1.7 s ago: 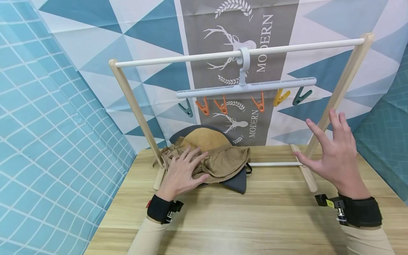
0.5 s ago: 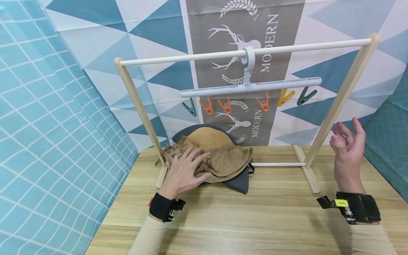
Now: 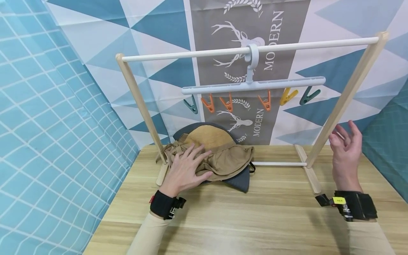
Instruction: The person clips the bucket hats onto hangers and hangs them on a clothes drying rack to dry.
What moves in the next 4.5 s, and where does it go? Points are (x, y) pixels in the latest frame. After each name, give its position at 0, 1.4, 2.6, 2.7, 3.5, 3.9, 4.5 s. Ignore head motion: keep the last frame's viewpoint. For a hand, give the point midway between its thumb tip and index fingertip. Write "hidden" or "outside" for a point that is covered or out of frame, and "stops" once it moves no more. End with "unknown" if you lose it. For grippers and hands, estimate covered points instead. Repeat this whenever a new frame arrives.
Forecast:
right hand: (340, 128) (326, 117) (318, 116) (317, 116) (317, 123) (319, 123) (321, 122)

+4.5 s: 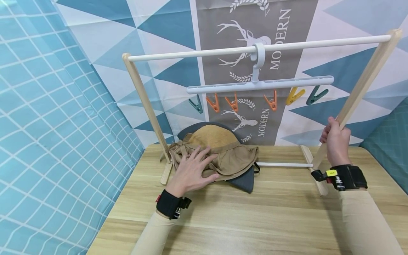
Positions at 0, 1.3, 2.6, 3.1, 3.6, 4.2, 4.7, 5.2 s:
right hand: (329, 122) (333, 127) (337, 135) (339, 134) (340, 133) (339, 134) (352, 126) (365, 121)

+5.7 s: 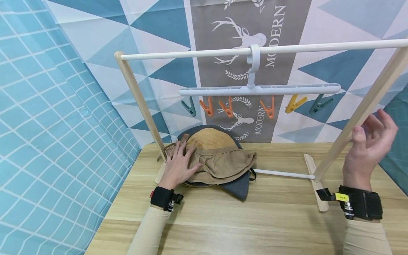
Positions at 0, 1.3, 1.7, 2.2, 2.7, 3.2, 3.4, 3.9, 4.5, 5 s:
pale blue hanger with colored clips: (252, 90) (252, 90) (252, 90) (252, 90) (252, 90) (252, 91) (252, 91) (247, 91) (262, 90) (260, 91)
right hand: (364, 116) (373, 116) (350, 117) (340, 108) (335, 93) (332, 88) (330, 90) (323, 92) (343, 97) (341, 108)

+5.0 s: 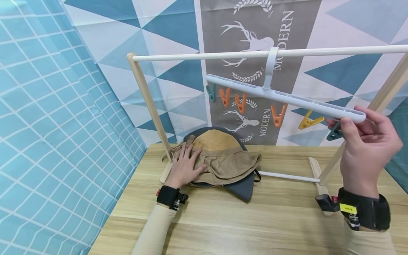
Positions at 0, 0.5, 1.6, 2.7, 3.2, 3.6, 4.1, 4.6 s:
right hand: (348, 111) (337, 124) (325, 135) (335, 131) (307, 137) (301, 138) stops

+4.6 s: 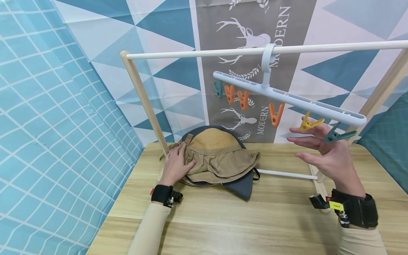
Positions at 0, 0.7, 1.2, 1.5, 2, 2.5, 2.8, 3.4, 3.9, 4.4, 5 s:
tan bucket hat with woven crown: (215, 154) (216, 154) (216, 156) (215, 156) (215, 155) (221, 163) (221, 158) (224, 147) (225, 146) (227, 145) (239, 144)
left hand: (186, 153) (182, 151) (181, 152) (181, 152) (180, 152) (184, 152) (181, 151) (181, 142) (181, 142) (183, 142) (188, 140)
right hand: (297, 136) (297, 136) (296, 135) (296, 135) (294, 135) (293, 135) (290, 135) (277, 142) (262, 146) (262, 147) (273, 146)

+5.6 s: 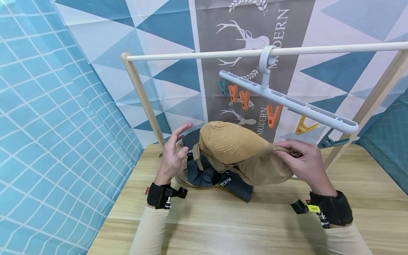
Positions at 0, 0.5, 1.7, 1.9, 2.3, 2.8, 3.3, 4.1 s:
tan bucket hat with woven crown: (241, 152) (238, 163) (231, 161) (229, 159) (227, 153) (232, 153) (235, 152) (242, 155)
left hand: (184, 135) (198, 141) (180, 143) (176, 141) (172, 139) (178, 141) (181, 143) (180, 139)
right hand: (271, 150) (267, 159) (270, 145) (277, 142) unknown

